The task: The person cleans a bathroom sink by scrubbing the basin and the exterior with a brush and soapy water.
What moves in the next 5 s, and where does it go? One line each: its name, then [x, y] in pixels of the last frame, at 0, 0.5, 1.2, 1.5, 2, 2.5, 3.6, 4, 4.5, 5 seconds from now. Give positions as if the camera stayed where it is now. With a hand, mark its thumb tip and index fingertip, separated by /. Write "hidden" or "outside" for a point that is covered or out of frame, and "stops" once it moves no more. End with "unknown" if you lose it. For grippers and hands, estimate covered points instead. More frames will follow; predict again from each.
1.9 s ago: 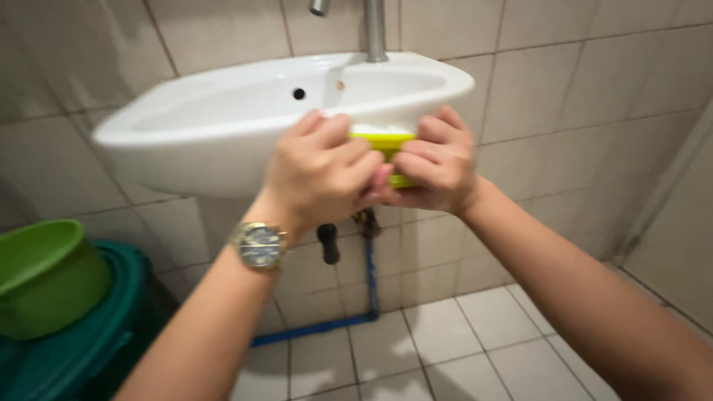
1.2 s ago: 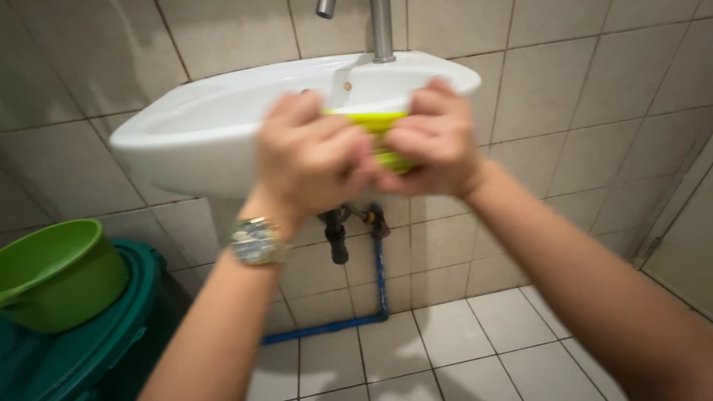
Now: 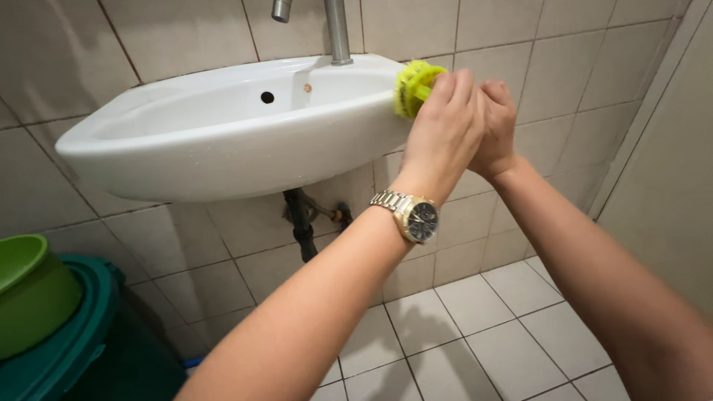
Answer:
yellow-green scrub brush: [423, 91] [408, 96] [97, 141] [39, 149] [331, 88] [271, 105] [442, 94] [257, 168] [183, 157] [398, 52]
left hand: [459, 119]/[457, 96] [432, 125]/[406, 117] [78, 159]/[98, 174] [5, 171]/[52, 182] [330, 90]/[304, 109] [267, 117]/[252, 131] [452, 119]/[436, 123] [260, 203]/[239, 192] [179, 182]/[175, 183] outside/[371, 29]
right hand: [437, 115]/[452, 109] [413, 117]/[420, 117] [94, 165]/[109, 156] [53, 167]/[63, 164] [322, 111]/[346, 98] [256, 151]/[287, 127] [440, 112]/[456, 130] [256, 199]/[266, 188] [187, 199]/[192, 168] [377, 33]/[386, 33]

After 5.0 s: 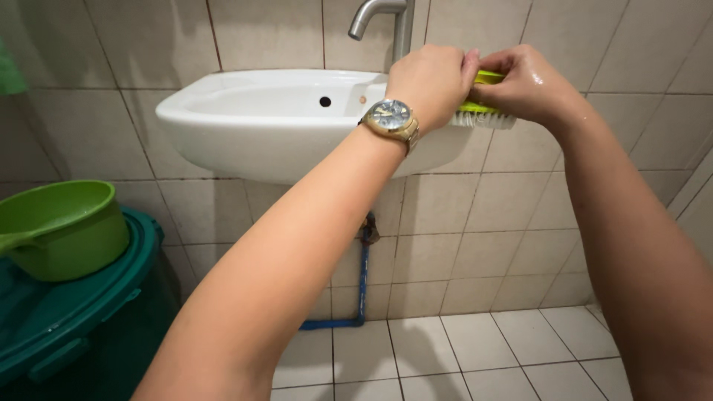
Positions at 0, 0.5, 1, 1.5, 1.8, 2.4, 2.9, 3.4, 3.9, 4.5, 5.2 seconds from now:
yellow-green scrub brush: [474, 100] [309, 102] [233, 106] [417, 104] [444, 108] [233, 87] [456, 95] [310, 84] [222, 95] [419, 101] [151, 82]
left hand: [474, 53]/[454, 78] [299, 59]/[295, 79] [220, 59]/[214, 80] [415, 56]/[403, 78] [446, 57]/[430, 80] [223, 25]/[227, 51] [458, 39]/[436, 65] [303, 34]/[303, 61] [212, 37]/[215, 61] [420, 49]/[405, 72] [136, 23]/[144, 58]
right hand: [460, 83]/[465, 83] [301, 93]/[319, 84] [228, 95]/[243, 88] [410, 92]/[421, 89] [438, 91]/[446, 84] [235, 72]/[255, 51] [448, 77]/[450, 78] [304, 69]/[332, 59] [221, 81]/[244, 59] [411, 88]/[427, 81] [154, 64]/[172, 45]

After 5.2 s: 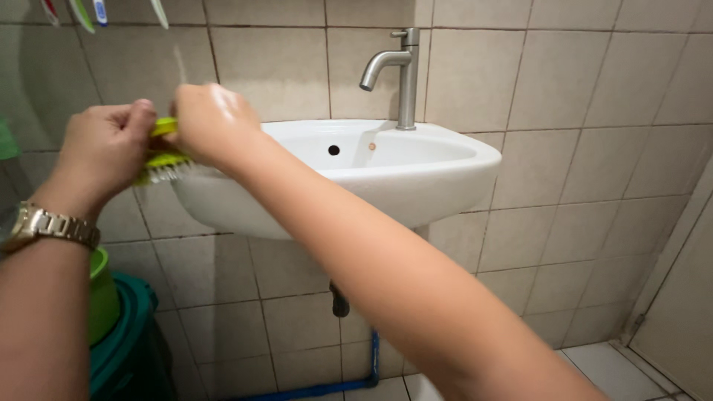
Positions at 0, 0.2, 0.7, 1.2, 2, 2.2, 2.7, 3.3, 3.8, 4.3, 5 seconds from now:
yellow-green scrub brush: [163, 156] [148, 159] [159, 172] [157, 172] [220, 219] [301, 191] [426, 160] [454, 167] [321, 178] [472, 137] [485, 155]
left hand: [150, 104]/[155, 133] [128, 111]/[132, 136] [85, 175]/[122, 187] [91, 192]/[119, 185] [187, 230]/[206, 245] [280, 160]/[271, 180] [429, 106]/[409, 136] [469, 117]/[442, 145] [324, 123]/[306, 142] [473, 106]/[451, 120] [488, 121]/[456, 132]
right hand: [167, 140]/[183, 120] [155, 134]/[162, 115] [111, 171]/[111, 161] [106, 196]/[132, 198] [222, 246]/[241, 242] [301, 201]/[323, 191] [425, 153]/[421, 144] [462, 157]/[457, 145] [314, 170]/[332, 159] [465, 130]/[471, 133] [474, 131]/[486, 149]

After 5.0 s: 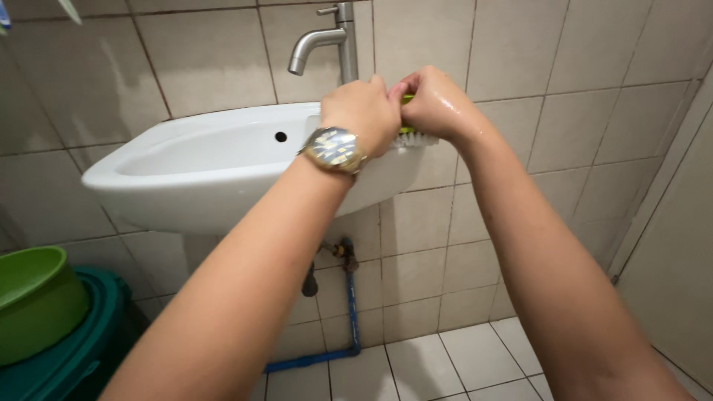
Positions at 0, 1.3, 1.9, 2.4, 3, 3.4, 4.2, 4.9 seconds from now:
yellow-green scrub brush: [403, 123] [307, 131] [177, 167] [311, 158] [340, 169] [229, 181] [261, 212] [327, 193]
left hand: [399, 85]/[375, 100] [284, 99]/[280, 116] [167, 163]/[161, 167] [306, 177]/[294, 173] [337, 180]/[318, 195] [211, 197]/[211, 206] [268, 232]/[249, 241] [330, 212]/[316, 215]
right hand: [388, 98]/[405, 117] [294, 119]/[311, 112] [174, 175]/[195, 162] [308, 171]/[326, 171] [334, 181]/[346, 177] [231, 196]/[225, 188] [256, 219]/[273, 226] [332, 207]/[343, 207]

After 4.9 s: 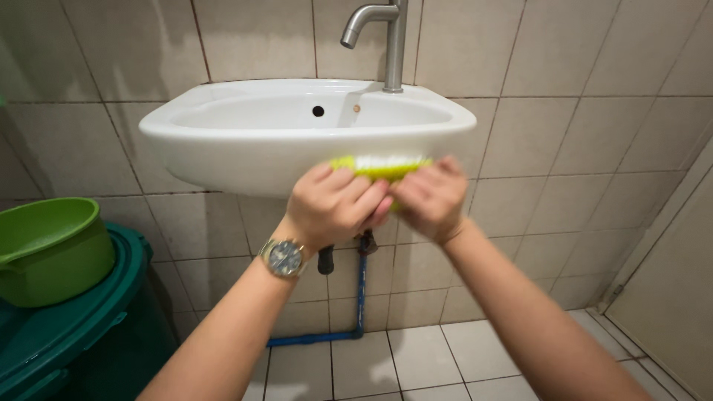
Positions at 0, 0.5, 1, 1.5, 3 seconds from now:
yellow-green scrub brush: [384, 173] [441, 159] [417, 197] [456, 166] [218, 238]
left hand: [391, 191]/[373, 193] [457, 183]/[433, 176] [440, 222]/[413, 217] [478, 196]/[467, 190] [210, 266]/[213, 249]
right hand: [384, 188]/[396, 189] [441, 167]/[453, 174] [422, 204]/[433, 208] [487, 194]/[478, 176] [228, 256]/[234, 247]

